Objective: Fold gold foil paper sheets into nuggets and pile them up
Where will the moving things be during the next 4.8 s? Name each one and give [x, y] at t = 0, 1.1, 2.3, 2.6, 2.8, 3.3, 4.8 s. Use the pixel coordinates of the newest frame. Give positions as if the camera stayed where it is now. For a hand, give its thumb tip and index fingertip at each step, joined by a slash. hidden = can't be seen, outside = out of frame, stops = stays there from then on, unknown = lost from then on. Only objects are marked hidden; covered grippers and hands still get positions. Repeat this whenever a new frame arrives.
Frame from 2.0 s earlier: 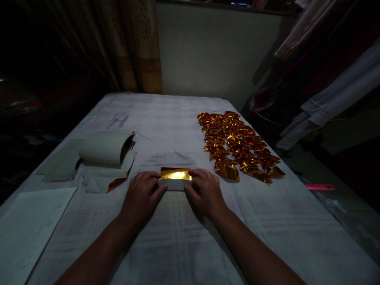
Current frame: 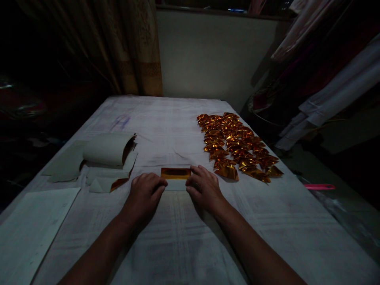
gold foil paper sheet: [176, 179] [176, 180] [176, 179] [176, 177] [176, 187] [179, 187] [178, 184]
left hand: [162, 186]/[166, 187] [161, 188]/[161, 181] [161, 186]/[162, 186] [160, 182]/[159, 169] [161, 181]/[159, 166] [175, 200]/[178, 183] [174, 198]/[175, 185]
right hand: [191, 188]/[186, 186] [190, 188]/[187, 181] [190, 189]/[185, 173] [193, 183]/[189, 167] [194, 183]/[190, 165] [194, 180]/[190, 165] [186, 193]/[181, 190]

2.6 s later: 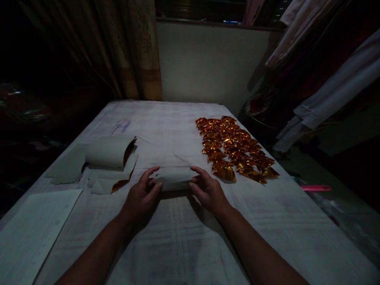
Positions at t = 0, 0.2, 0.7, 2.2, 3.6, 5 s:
gold foil paper sheet: [175, 179] [175, 189] [178, 189] [177, 186] [172, 181] [173, 182]
left hand: [160, 183]/[159, 171] [160, 182]/[159, 168] [174, 201]/[177, 185] [173, 199]/[175, 186] [181, 205]/[184, 188] [179, 205]/[184, 188]
right hand: [191, 184]/[188, 169] [192, 184]/[189, 167] [193, 182]/[189, 168] [185, 194]/[180, 191] [185, 181]/[184, 184] [188, 181]/[183, 178]

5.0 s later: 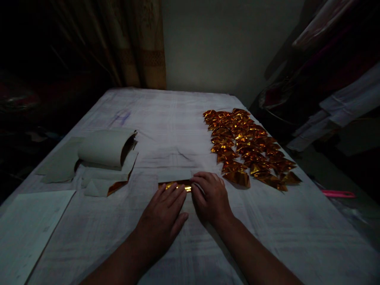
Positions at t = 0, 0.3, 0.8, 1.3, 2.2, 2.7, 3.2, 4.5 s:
left hand: [183, 212]/[189, 192] [183, 211]/[190, 193] [183, 211]/[190, 192] [184, 210]/[192, 193] [159, 216]/[164, 196] [155, 216]/[161, 196] [173, 206]/[179, 187] [165, 206]/[171, 187]
right hand: [194, 184]/[188, 181] [187, 192]/[183, 180] [186, 208]/[186, 186] [186, 202]/[185, 182] [178, 206]/[180, 182] [181, 208]/[183, 184] [180, 210]/[183, 184] [179, 214]/[183, 187]

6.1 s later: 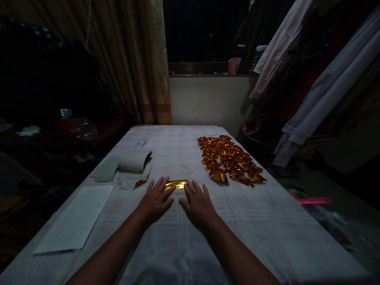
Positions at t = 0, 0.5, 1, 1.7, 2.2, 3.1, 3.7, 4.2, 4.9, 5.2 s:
left hand: [172, 198]/[175, 186] [172, 198]/[175, 184] [173, 196]/[177, 185] [173, 188]/[174, 187] [176, 191]/[175, 191] [174, 188]/[171, 192] stops
right hand: [181, 199]/[183, 185] [171, 198]/[173, 183] [180, 195]/[184, 181] [181, 191]/[177, 184] [178, 190]/[175, 191] [180, 189]/[181, 192] [179, 189]/[181, 192] [179, 188]/[181, 191] [177, 189]/[180, 190] [181, 191]/[181, 191]

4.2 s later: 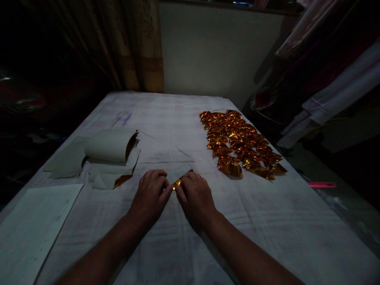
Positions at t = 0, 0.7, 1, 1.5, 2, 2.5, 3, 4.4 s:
left hand: [170, 185]/[167, 191] [167, 185]/[166, 187] [166, 185]/[166, 187] [168, 185]/[166, 187] [172, 191]/[178, 188] [175, 190]/[179, 188] [168, 186]/[170, 180] [172, 198]/[179, 187]
right hand: [178, 184]/[180, 188] [174, 186]/[179, 187] [181, 188]/[180, 189] [184, 189]/[182, 191] [185, 189]/[181, 191] [196, 182]/[190, 177] [192, 187]/[184, 180] [181, 188]/[180, 188]

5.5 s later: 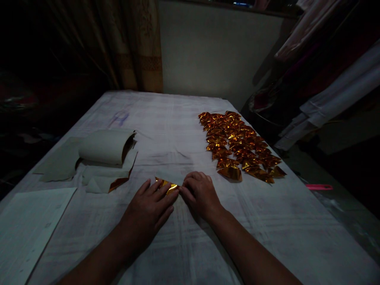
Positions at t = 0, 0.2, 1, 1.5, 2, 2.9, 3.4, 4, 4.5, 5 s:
gold foil paper sheet: [172, 186] [171, 184] [170, 186] [172, 187] [170, 186] [170, 187] [171, 187] [172, 189] [170, 180] [170, 177]
left hand: [170, 204]/[181, 192] [170, 204]/[179, 193] [172, 202]/[179, 192] [168, 205]/[177, 194] [170, 204]/[177, 195] [159, 191]/[164, 183] [164, 191]/[166, 186] [168, 193]/[165, 191] [161, 182]/[161, 184] [160, 181]/[162, 178]
right hand: [180, 187]/[183, 191] [179, 186]/[183, 190] [178, 186]/[182, 188] [183, 184]/[182, 187] [179, 185]/[182, 186] [180, 194]/[176, 189] [177, 195]/[177, 187] [175, 196]/[177, 188] [181, 179]/[180, 180] [181, 175]/[181, 177]

